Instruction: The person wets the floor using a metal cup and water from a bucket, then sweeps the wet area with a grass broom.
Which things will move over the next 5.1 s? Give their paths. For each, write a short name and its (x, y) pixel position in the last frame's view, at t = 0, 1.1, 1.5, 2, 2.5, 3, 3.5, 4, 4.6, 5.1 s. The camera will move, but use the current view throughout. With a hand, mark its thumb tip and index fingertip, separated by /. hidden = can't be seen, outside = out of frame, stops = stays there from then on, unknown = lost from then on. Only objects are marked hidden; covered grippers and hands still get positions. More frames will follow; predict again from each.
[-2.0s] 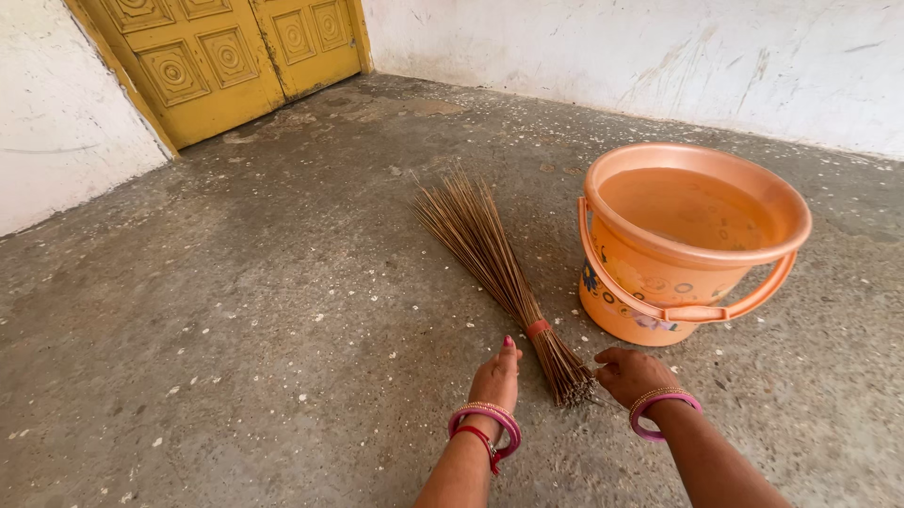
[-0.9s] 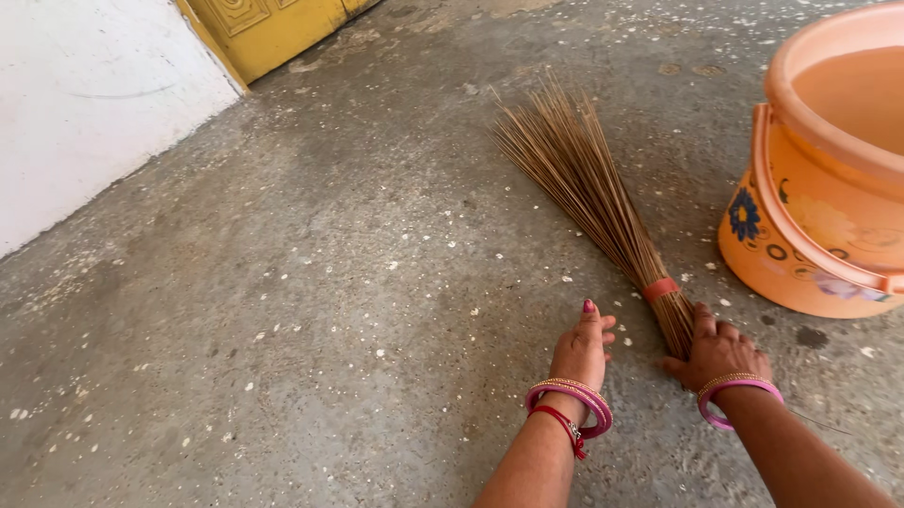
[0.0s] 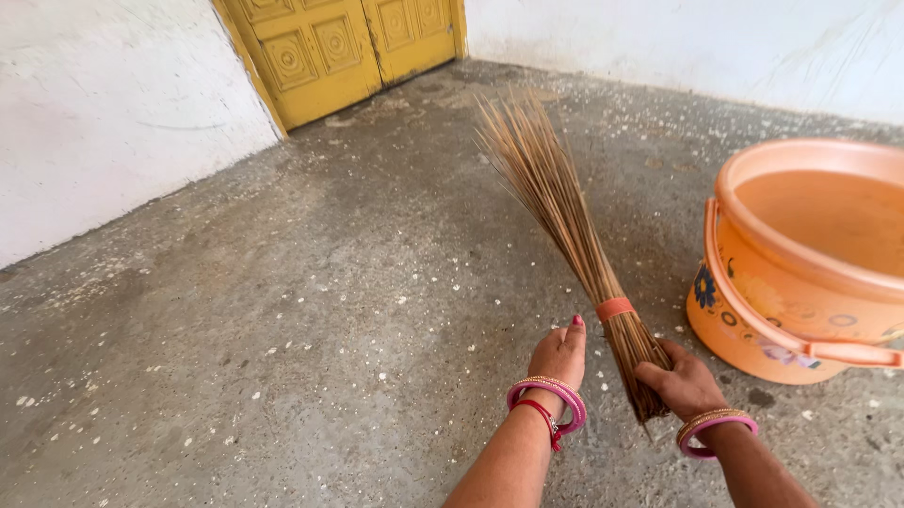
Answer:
grass broom with red band: (585, 255) (419, 154) (431, 178) (441, 142) (463, 166) (457, 180) (478, 177) (489, 149) (467, 181) (428, 201)
left hand: (577, 319)/(573, 356) (559, 244)/(538, 238) (590, 262)/(571, 253) (587, 214)/(575, 217) (602, 226)/(594, 231) (602, 244)/(598, 246) (643, 262)/(634, 256) (625, 247)/(622, 235) (617, 242)/(609, 218) (535, 208)/(548, 225)
right hand: (641, 369)/(651, 350) (738, 288)/(647, 285) (781, 286)/(698, 276) (800, 305)/(683, 276) (841, 309)/(723, 263) (820, 296)/(703, 269) (855, 261)/(721, 249) (826, 297)/(717, 268) (812, 256)/(723, 264) (881, 260)/(765, 214)

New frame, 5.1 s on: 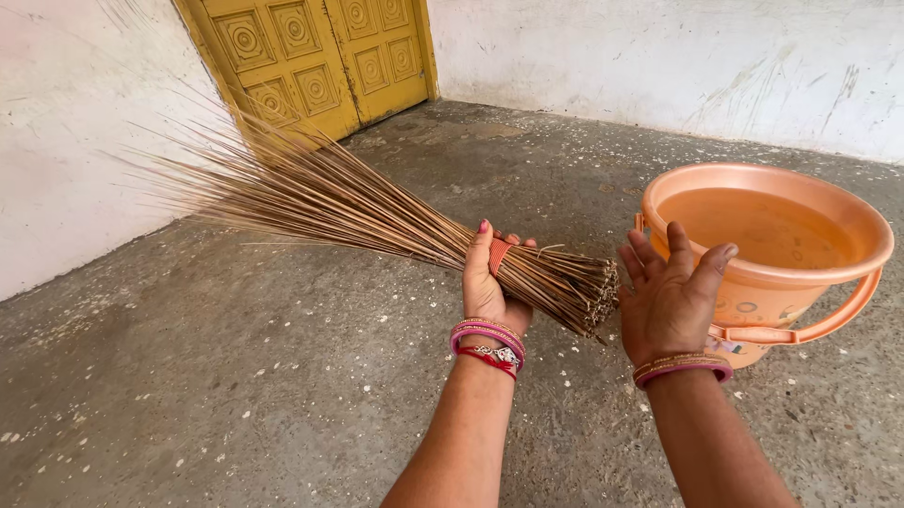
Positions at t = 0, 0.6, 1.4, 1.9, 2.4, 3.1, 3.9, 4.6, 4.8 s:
grass broom with red band: (388, 220) (415, 220) (392, 230) (402, 191) (480, 156) (646, 130) (648, 120) (718, 107) (713, 126)
left hand: (482, 224)/(495, 238) (517, 243)/(528, 250) (494, 238)/(506, 247) (522, 258)/(513, 262) (563, 253)/(540, 251) (462, 293)/(514, 295) (482, 276)/(522, 258) (453, 241)/(513, 202) (500, 244)/(539, 233)
right hand: (738, 251)/(669, 222) (711, 236)/(659, 215) (686, 229)/(637, 199) (588, 290)/(582, 276) (540, 332)/(553, 267) (569, 229)/(586, 214) (568, 210)/(571, 200) (621, 175)/(617, 171) (617, 198)/(611, 191)

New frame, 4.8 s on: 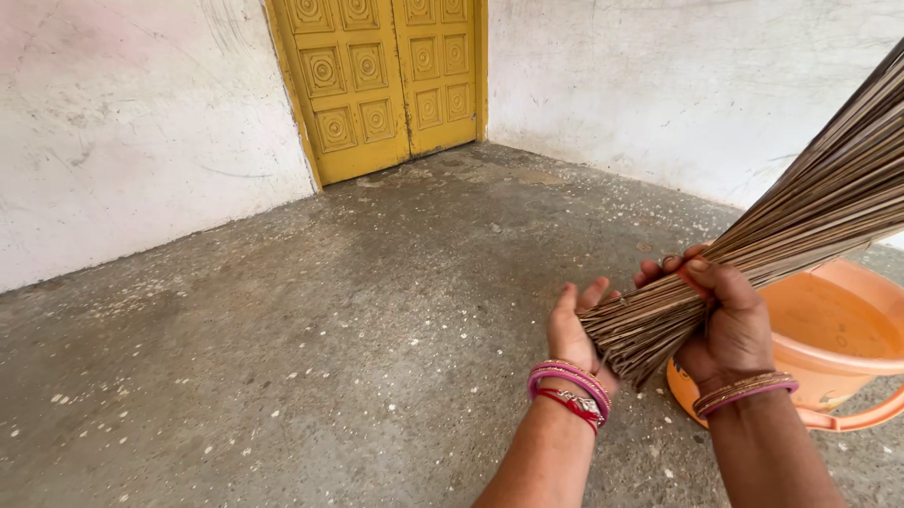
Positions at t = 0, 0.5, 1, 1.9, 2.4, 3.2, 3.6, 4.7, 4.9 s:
grass broom with red band: (805, 212) (804, 212) (812, 234) (704, 163) (571, 155) (512, 166) (436, 170) (667, 169) (714, 174)
left hand: (563, 288)/(604, 283) (547, 284)/(601, 280) (523, 288)/(579, 260) (658, 337)/(647, 313) (581, 269)/(588, 256) (517, 266)/(502, 240) (458, 279)/(431, 245) (676, 266)/(634, 240) (713, 273)/(671, 242)
right hand: (696, 264)/(690, 256) (691, 264)/(687, 257) (696, 261)/(695, 255) (644, 237)/(632, 264) (568, 234)/(573, 245) (515, 243)/(524, 250) (438, 246)/(443, 246) (645, 233)/(642, 248) (697, 243)/(685, 261)

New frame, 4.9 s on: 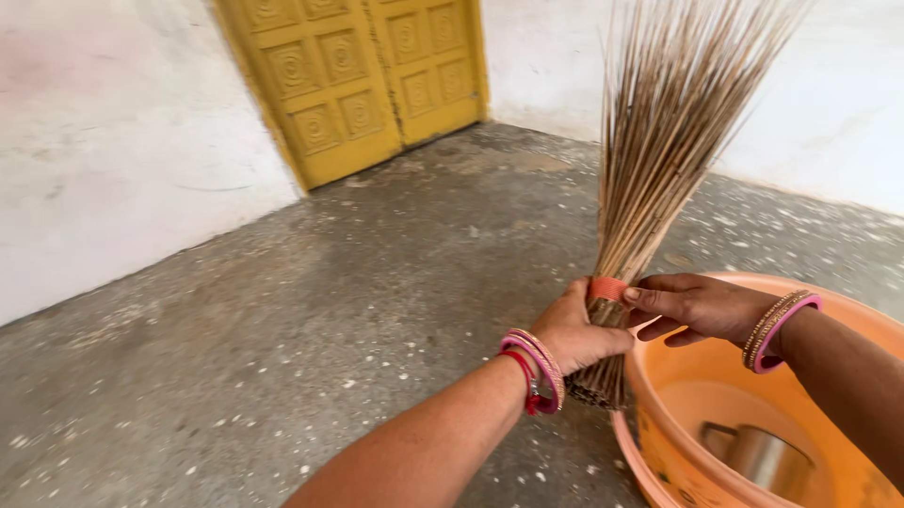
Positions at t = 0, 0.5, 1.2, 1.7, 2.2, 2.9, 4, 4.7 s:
grass broom with red band: (643, 200) (675, 226) (698, 248) (703, 250) (705, 250) (704, 258) (707, 245) (605, 232)
steel cup with handle: (766, 461) (766, 461) (766, 461) (766, 461) (762, 457) (762, 471) (751, 371) (771, 350)
left hand: (631, 338)/(598, 285) (646, 343)/(624, 300) (651, 359)/(636, 311) (653, 364)/(633, 309) (652, 363)/(630, 306) (654, 362)/(638, 306) (665, 354)/(661, 315) (590, 318)/(577, 292)
right hand: (627, 289)/(628, 303) (758, 381)/(745, 381) (755, 436)/(765, 400) (772, 453)/(756, 404) (780, 470)/(764, 431) (779, 484)/(771, 445) (766, 406)/(769, 396) (794, 377)/(805, 372)

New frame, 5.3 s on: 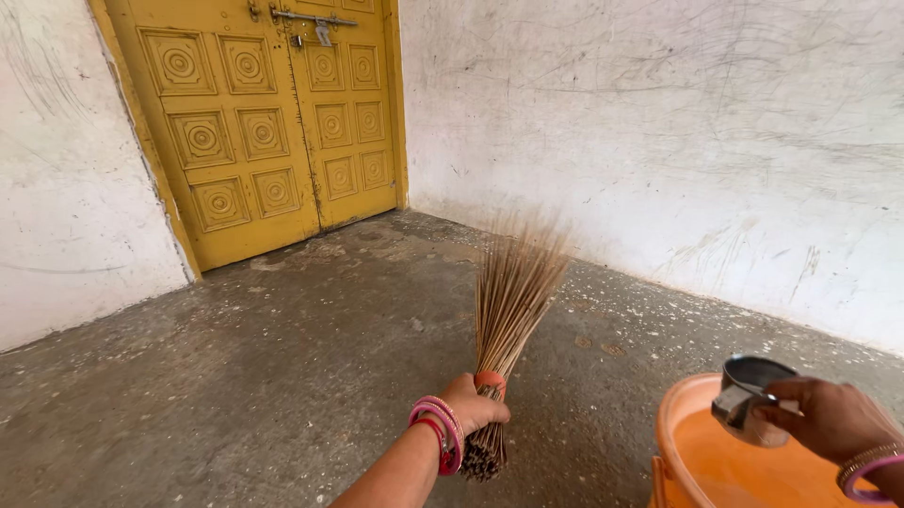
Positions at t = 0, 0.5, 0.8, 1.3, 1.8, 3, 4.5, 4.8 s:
grass broom with red band: (504, 327) (461, 333) (423, 314) (354, 235) (240, 61) (289, 41) (354, 158) (376, 129)
steel cup with handle: (753, 399) (617, 328) (545, 297) (545, 197) (477, 15) (447, 50) (477, 120) (522, 130)
left hand: (506, 417)/(494, 393) (445, 422)/(439, 392) (412, 396)/(404, 370) (315, 313)/(301, 290) (145, 112)/(173, 112) (255, 62)/(260, 72) (325, 158)/(319, 175) (346, 129)/(349, 140)
right hand: (765, 413)/(768, 405) (623, 339)/(633, 335) (551, 309)/(554, 312) (550, 213)/(557, 214) (493, 23)/(497, 41) (451, 52)/(457, 65) (475, 115)/(483, 124) (517, 125)/(526, 134)

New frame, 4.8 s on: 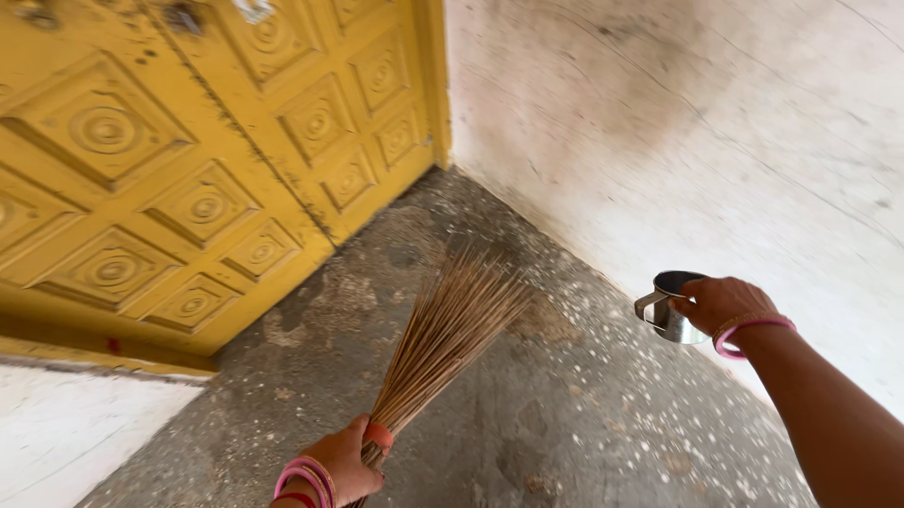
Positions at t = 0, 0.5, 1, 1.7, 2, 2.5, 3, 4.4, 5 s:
grass broom with red band: (421, 370) (435, 373) (324, 428) outside outside outside outside (341, 414) (506, 479)
steel cup with handle: (679, 306) (732, 345) (605, 345) (407, 382) (393, 375) (331, 427) (368, 387) (517, 343) (654, 474)
left hand: (375, 484)/(379, 445) (383, 486)/(380, 435) outside outside outside outside outside outside/(301, 497) outside
right hand: (674, 303)/(685, 304) (728, 347)/(732, 346) (597, 343)/(609, 344) (398, 389)/(420, 378) (384, 387)/(404, 372) (324, 438)/(330, 423) (355, 393)/(360, 378) (523, 352)/(535, 352) (654, 496)/(658, 487)

